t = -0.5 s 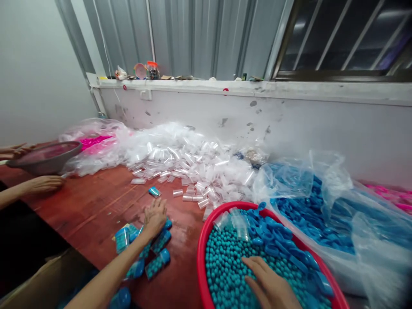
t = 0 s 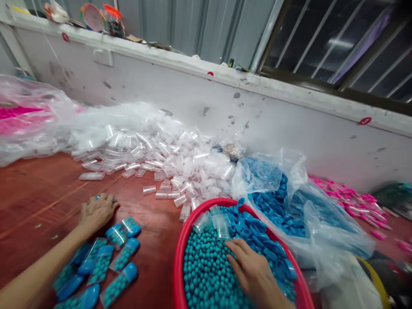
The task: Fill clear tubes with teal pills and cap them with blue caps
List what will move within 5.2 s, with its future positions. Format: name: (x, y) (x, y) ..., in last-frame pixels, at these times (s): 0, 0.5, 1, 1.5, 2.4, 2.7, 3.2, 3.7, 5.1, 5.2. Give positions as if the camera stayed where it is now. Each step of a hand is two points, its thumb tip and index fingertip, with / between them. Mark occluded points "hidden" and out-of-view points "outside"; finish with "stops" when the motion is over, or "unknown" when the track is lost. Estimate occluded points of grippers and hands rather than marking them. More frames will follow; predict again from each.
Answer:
filled tube with blue cap: (103, 199) (74, 241) stops
clear plastic tube: (221, 227) (223, 227) hidden hidden (234, 281) (235, 278) (235, 281) (230, 277) (232, 279) (229, 276)
blue cap: hidden hidden hidden hidden hidden hidden (244, 268) hidden (237, 260) (234, 259)
left hand: (116, 204)/(112, 204) (157, 228)/(163, 214) (218, 295)/(224, 280) unknown
right hand: (230, 255)/(222, 241) (230, 230)/(223, 227) (249, 290)/(238, 281) (247, 282)/(239, 271) (260, 271)/(253, 269) (260, 272)/(250, 267) (256, 289)/(241, 266) (265, 291)/(245, 279) (259, 274)/(259, 261) (263, 275)/(257, 259)

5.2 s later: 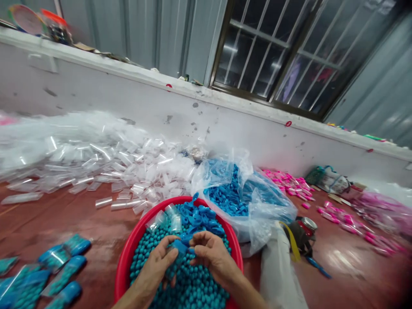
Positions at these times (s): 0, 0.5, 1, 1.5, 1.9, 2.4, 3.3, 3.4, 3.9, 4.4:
clear plastic tube: (174, 260) (172, 261) (177, 265) (180, 265) (177, 269) (149, 256) (99, 232) stops
blue cap: (180, 245) (176, 247) (180, 253) (181, 250) (176, 254) (151, 247) (105, 234) stops
clear plastic tube: (174, 220) (174, 220) (174, 220) (174, 220) (174, 220) (174, 218) (176, 241) (176, 244) (178, 262) (173, 260)
left hand: (182, 246)/(182, 241) (179, 247)/(179, 243) (178, 257)/(180, 249) (183, 260)/(186, 247) (177, 258)/(181, 256) unknown
right hand: (193, 248)/(195, 238) (195, 239)/(193, 234) (192, 253)/(190, 243) (167, 297)/(177, 243) (163, 305)/(175, 246) (180, 227)/(177, 224) (206, 252)/(204, 238) (205, 248)/(202, 239) (200, 240)/(192, 238) (193, 261)/(194, 255)

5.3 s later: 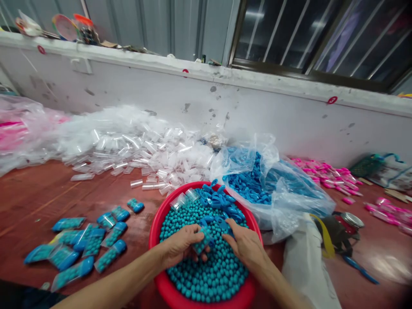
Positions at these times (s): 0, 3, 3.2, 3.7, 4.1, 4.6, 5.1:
clear plastic tube: (203, 240) (191, 229) (202, 235) (190, 243) (185, 250) (191, 242) (193, 249)
blue cap: (226, 227) (195, 217) (206, 222) (197, 229) (191, 235) (195, 233) (195, 234)
left hand: (208, 233)/(207, 237) (198, 230)/(196, 217) (207, 233)/(205, 219) (196, 237)/(198, 225) (194, 238)/(195, 229) (195, 238)/(196, 228) (197, 243)/(199, 224)
right hand: (226, 234)/(223, 226) (205, 226)/(198, 223) (212, 227)/(205, 222) (208, 242)/(196, 232) (203, 252)/(190, 244) (201, 235)/(198, 220) (182, 278)/(194, 226)

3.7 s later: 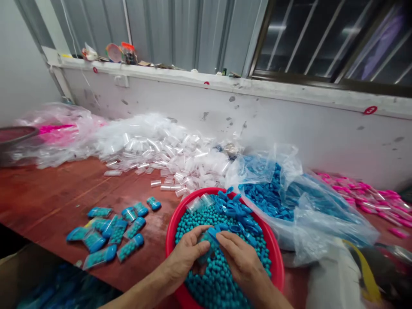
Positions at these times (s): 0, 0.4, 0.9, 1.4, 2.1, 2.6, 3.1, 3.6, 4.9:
clear plastic tube: (206, 247) (203, 254) (208, 247) (209, 254) (211, 258) (209, 253) (210, 259) hidden (155, 218)
blue cap: (213, 234) (207, 240) (211, 239) (210, 240) (214, 245) (210, 240) (209, 247) hidden (154, 224)
left hand: (212, 241)/(214, 230) (210, 242)/(211, 234) (211, 243)/(211, 233) (213, 248)/(215, 230) (215, 249)/(214, 230) (215, 247)/(218, 234) (214, 249)/(216, 250) unknown
right hand: (225, 249)/(213, 236) (219, 258)/(206, 248) (217, 240)/(214, 225) (196, 282)/(209, 231) (219, 240)/(210, 232) (202, 274)/(209, 231) (197, 281)/(206, 235) (206, 219)/(202, 206) (226, 237)/(230, 233)

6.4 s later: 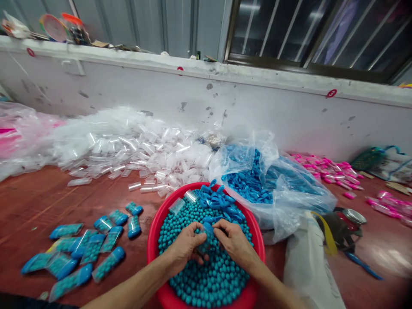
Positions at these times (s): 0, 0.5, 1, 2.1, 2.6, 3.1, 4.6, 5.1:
clear plastic tube: (203, 241) (197, 240) (201, 236) (202, 247) (112, 249) hidden (99, 259) (99, 259)
blue cap: (209, 228) (201, 230) (206, 225) (203, 236) hidden hidden (90, 266) (90, 266)
clear plastic tube: (177, 206) (177, 206) (177, 206) (177, 206) (177, 206) (184, 202) hidden (205, 244)
left hand: (210, 233)/(206, 231) (205, 229)/(203, 225) (204, 234)/(204, 228) (207, 237)/(209, 238) (135, 224)/(145, 213) (182, 206)/(185, 209) (207, 232)/(206, 228) (208, 248)/(209, 242)
right hand: (215, 229)/(212, 236) (210, 234)/(205, 238) (206, 233)/(203, 215) (196, 265)/(203, 228) (201, 255)/(195, 235) (220, 240)/(214, 231) (212, 237)/(211, 238) (216, 227)/(215, 224)

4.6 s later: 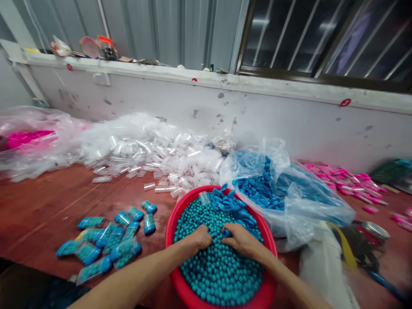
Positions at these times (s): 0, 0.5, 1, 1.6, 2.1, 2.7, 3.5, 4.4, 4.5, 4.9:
clear plastic tube: hidden (216, 244) (212, 235) (216, 240) (212, 237) (218, 244) (211, 246) (216, 249) (216, 249) (209, 246)
blue cap: (227, 233) (231, 227) (226, 225) (219, 224) (220, 228) (224, 239) (214, 236) (216, 236) (216, 234) (208, 233)
left hand: (218, 233)/(217, 230) (220, 248)/(221, 242) (220, 228)/(215, 229) (221, 233)/(218, 232) (220, 235)/(220, 231) (222, 244)/(225, 230) (219, 239)/(220, 234) (220, 241)/(222, 236) (220, 238)/(220, 237) (209, 235)/(211, 234)
right hand: (224, 239)/(222, 239) (228, 228)/(226, 225) (227, 223)/(222, 217) (227, 232)/(218, 219) (225, 230)/(229, 238) (230, 247)/(233, 250) (229, 233)/(226, 234) (208, 268)/(213, 229) (209, 267)/(213, 229) (207, 265)/(209, 229)

